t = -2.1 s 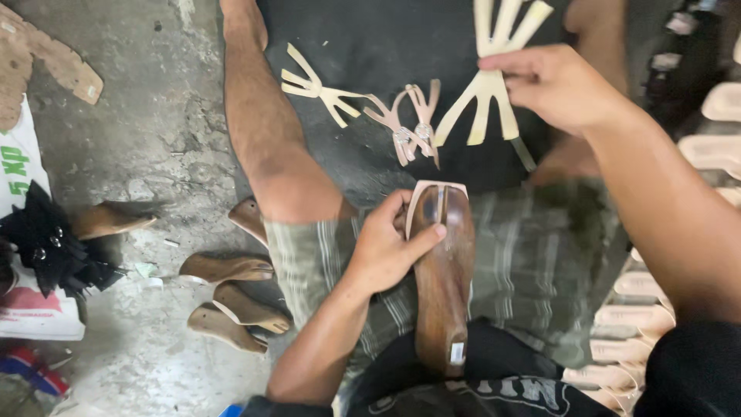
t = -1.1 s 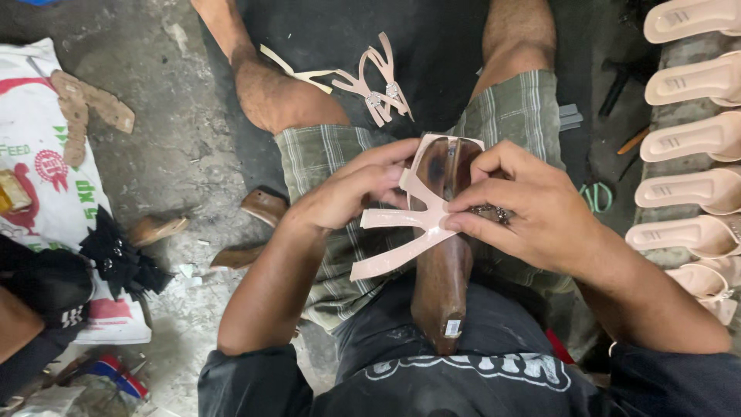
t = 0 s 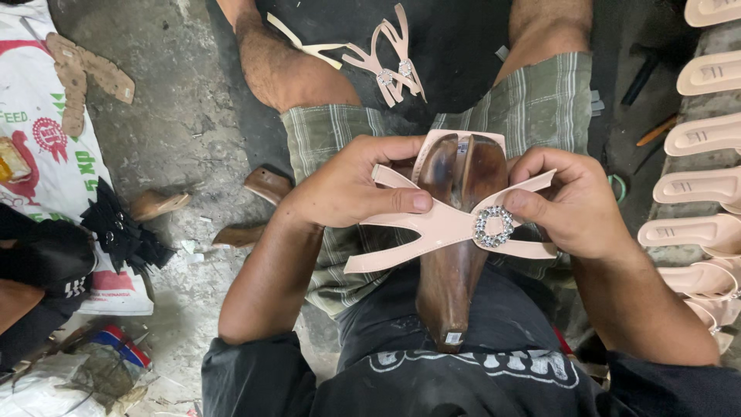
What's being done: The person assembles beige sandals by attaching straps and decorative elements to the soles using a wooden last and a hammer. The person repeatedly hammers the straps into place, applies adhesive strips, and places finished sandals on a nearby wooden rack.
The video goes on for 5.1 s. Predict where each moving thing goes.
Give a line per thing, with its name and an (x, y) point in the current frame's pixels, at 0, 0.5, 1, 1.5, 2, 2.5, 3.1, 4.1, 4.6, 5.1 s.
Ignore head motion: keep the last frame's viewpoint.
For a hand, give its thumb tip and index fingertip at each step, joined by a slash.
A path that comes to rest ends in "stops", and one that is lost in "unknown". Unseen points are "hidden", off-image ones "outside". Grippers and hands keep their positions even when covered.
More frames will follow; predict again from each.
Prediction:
brown wooden shoe last: (454, 241) (483, 235) (480, 239) (463, 259) (444, 271) (441, 263) (458, 255) (417, 236) (460, 305) (501, 271)
beige sandal strap with rhinestone buckle: (465, 226) (505, 214) (498, 217) (476, 242) (453, 282) (453, 266) (474, 247) (411, 210) (436, 335) (535, 223)
beige sandal sole: (457, 134) (485, 122) (482, 124) (464, 151) (444, 199) (444, 178) (465, 155) (457, 225) (484, 269) (476, 222)
left hand: (429, 206)/(453, 149) (428, 164)/(436, 166) (431, 163)/(433, 146) (425, 206)/(438, 186) (429, 271)/(450, 224) (434, 253)/(450, 218) (404, 250)/(444, 207) (386, 212)/(428, 206) (413, 311)/(459, 258) (466, 246)/(466, 231)
right hand: (512, 198)/(516, 194) (550, 181)/(559, 179) (544, 184)/(557, 185) (519, 207)/(534, 205) (522, 246)/(522, 236) (509, 210)/(505, 197) (532, 191)/(499, 192) (481, 238)/(469, 234) (454, 266)/(416, 235) (528, 119)/(522, 153)

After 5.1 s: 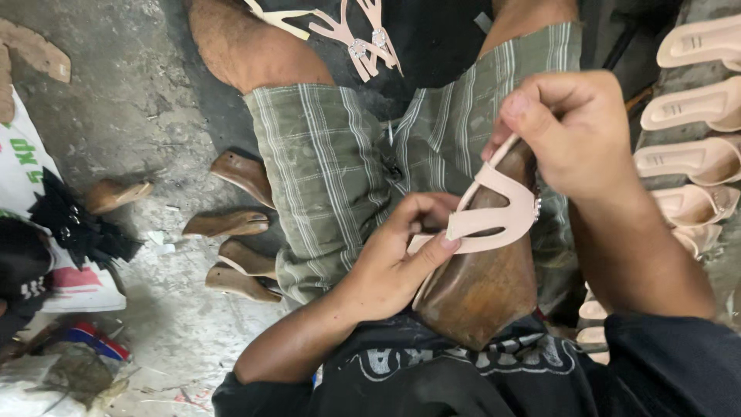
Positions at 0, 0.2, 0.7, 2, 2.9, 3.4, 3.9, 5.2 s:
brown wooden shoe last: (486, 261) (489, 257) (506, 270) (454, 213) (401, 252) (424, 147) (397, 132) (379, 121)
beige sandal strap with rhinestone buckle: (521, 211) (528, 212) (539, 247) (468, 191) (401, 276) (455, 117) (464, 108) (435, 92)
beige sandal sole: (461, 211) (467, 221) (487, 242) (436, 114) (412, 199) (428, 116) (431, 106) (400, 92)
cobbler's hammer with wooden handle: hidden hidden hidden hidden hidden (517, 150) hidden (537, 144)
left hand: (451, 237)/(450, 219) (447, 231)/(455, 234) (480, 259)/(474, 216) (455, 221)/(454, 158) (372, 279)/(427, 213) (433, 175)/(443, 130) (378, 93)/(342, 52) (347, 66)/(324, 53)
right hand: (516, 101)/(507, 136) (527, 98)/(521, 144) (565, 124)/(561, 169) (508, 110)/(501, 88) (424, 249)/(431, 195) (518, 136)/(520, 148) (513, 130)/(526, 115) (505, 168)/(515, 117)

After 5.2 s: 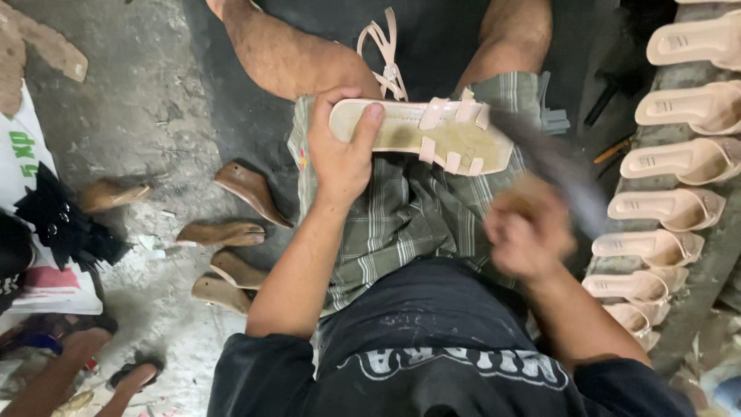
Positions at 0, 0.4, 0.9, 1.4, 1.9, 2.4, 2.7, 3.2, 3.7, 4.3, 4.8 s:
brown wooden shoe last: (399, 156) (399, 151) (403, 141) (400, 143) (392, 141) (391, 156) (382, 150) (365, 140) (349, 131) (334, 144) (349, 153)
beige sandal strap with rhinestone buckle: (452, 137) (442, 132) (443, 127) (450, 129) (452, 127) (454, 135) (454, 136) (455, 136) (434, 135) (415, 146) (441, 135)
beige sandal sole: (420, 133) (415, 123) (425, 119) (422, 118) (416, 120) (414, 132) (416, 133) (413, 135) (373, 158) (358, 179) (380, 179)
cobbler's hammer with wooden handle: (538, 191) (471, 161) (483, 192) (539, 211) (523, 198) (541, 185) (606, 199) (630, 206) (556, 180) hidden hidden
left hand: (377, 107)/(356, 93) (377, 101)/(357, 87) (378, 90)/(359, 80) (379, 86)/(360, 76) (373, 82)/(357, 75) (370, 104)/(353, 93) (371, 109)/(354, 96) (370, 109)/(353, 98) (332, 127)/(322, 111) (318, 123)/(314, 109) (334, 123)/(327, 115)
right hand: (509, 209)/(522, 167) (476, 197)/(477, 155) (481, 211)/(489, 177) (520, 239)/(546, 201) (520, 239)/(544, 202) (538, 212)/(543, 178) (577, 215)/(565, 183) (544, 207)/(566, 161) (540, 192)/(565, 168) (513, 79)/(514, 88) (519, 62)/(515, 66)

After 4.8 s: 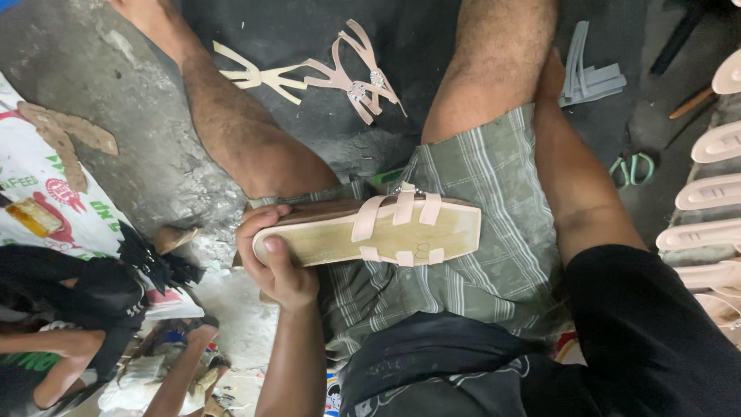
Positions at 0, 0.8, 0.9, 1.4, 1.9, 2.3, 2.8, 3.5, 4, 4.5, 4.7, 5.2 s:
brown wooden shoe last: (330, 208) (383, 227) (379, 222) (379, 222) (379, 222) (379, 222) (349, 211) (358, 184) (365, 181) (434, 289) (379, 255) hidden
beige sandal strap with rhinestone buckle: (402, 211) (392, 315) (350, 337) (350, 337) (350, 337) (350, 337) (365, 290) (359, 255) (377, 248) (381, 391) (274, 405) (233, 385)
beige sandal sole: (365, 234) (419, 257) (392, 255) (392, 255) (392, 255) (392, 255) (374, 233) (388, 205) (396, 194) (398, 267) (296, 232) (322, 234)
flat gray strip: hidden (461, 212) (417, 238) (392, 263) (391, 254) (358, 224) (419, 247) (381, 245) (392, 225) hidden hidden hidden
flat gray strip: hidden (495, 152) (469, 160) (476, 144) (498, 143) (641, 38) outside stops
left hand: (275, 241)/(275, 216) (397, 276)/(404, 216) (404, 274)/(404, 214) (392, 269)/(389, 231) (394, 261)/(388, 235) (346, 221)/(335, 203) (314, 271)/(291, 224) (341, 232)/(303, 219) (332, 225)/(303, 218) (289, 342)/(333, 230) (212, 343)/(276, 227) (162, 260)/(258, 217)
right hand: (537, 16)/(535, 19) (495, 230)/(492, 200) (457, 248)/(452, 219) (406, 260)/(397, 239) (416, 264)/(412, 226) (555, 178)/(559, 149) (476, 237)/(465, 228) (397, 251)/(390, 248) (454, 219)/(457, 213) (410, 317)/(422, 299) (408, 338)/(401, 302) (418, 349)/(395, 294)

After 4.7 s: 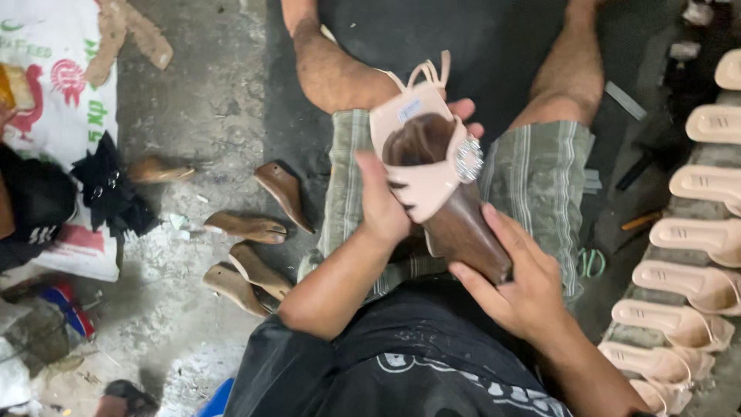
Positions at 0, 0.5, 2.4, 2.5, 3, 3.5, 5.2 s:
brown wooden shoe last: (446, 199) hidden (465, 289) (465, 289) (477, 215) (442, 184) (417, 168)
beige sandal strap with rhinestone buckle: (442, 180) (444, 127) hidden hidden hidden hidden hidden
beige sandal sole: (411, 133) (442, 136) hidden hidden hidden hidden hidden
beige sandal sole: hidden hidden hidden outside (336, 143) (405, 124) (419, 89)
left hand: (345, 156)/(435, 96) (351, 65)/(471, 53) (512, 159)/(519, 132) (519, 229)/(535, 140) (294, 135)/(372, 115) (387, 154)/(456, 142) (419, 116)/(410, 110)
right hand: (459, 270)/(491, 210) (465, 282)/(458, 228) outside outside (490, 263)/(503, 216) (471, 232)/(481, 187) unknown

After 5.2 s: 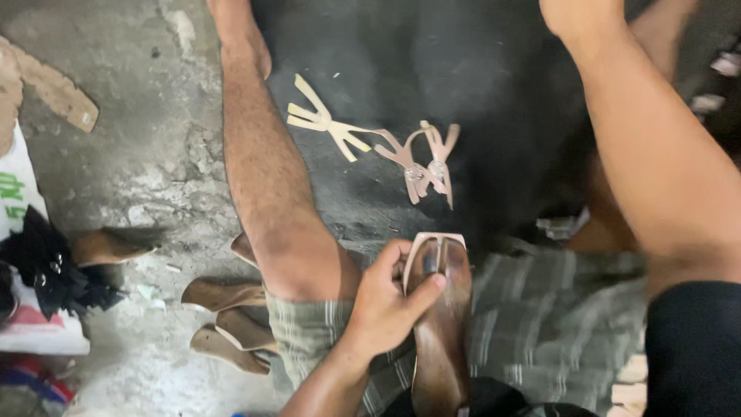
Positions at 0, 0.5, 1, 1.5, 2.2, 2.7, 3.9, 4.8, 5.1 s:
brown wooden shoe last: (440, 330) (467, 397) outside outside outside outside outside outside outside
beige sandal sole: (438, 236) (492, 315) (508, 396) outside outside outside (507, 404) outside outside
beige sandal strap with rhinestone buckle: hidden (697, 316) (565, 308) (480, 377) (469, 374) (467, 373) (487, 380) outside outside
left hand: (442, 280)/(429, 259) (480, 360)/(471, 329) outside/(491, 389) outside outside outside outside outside outside

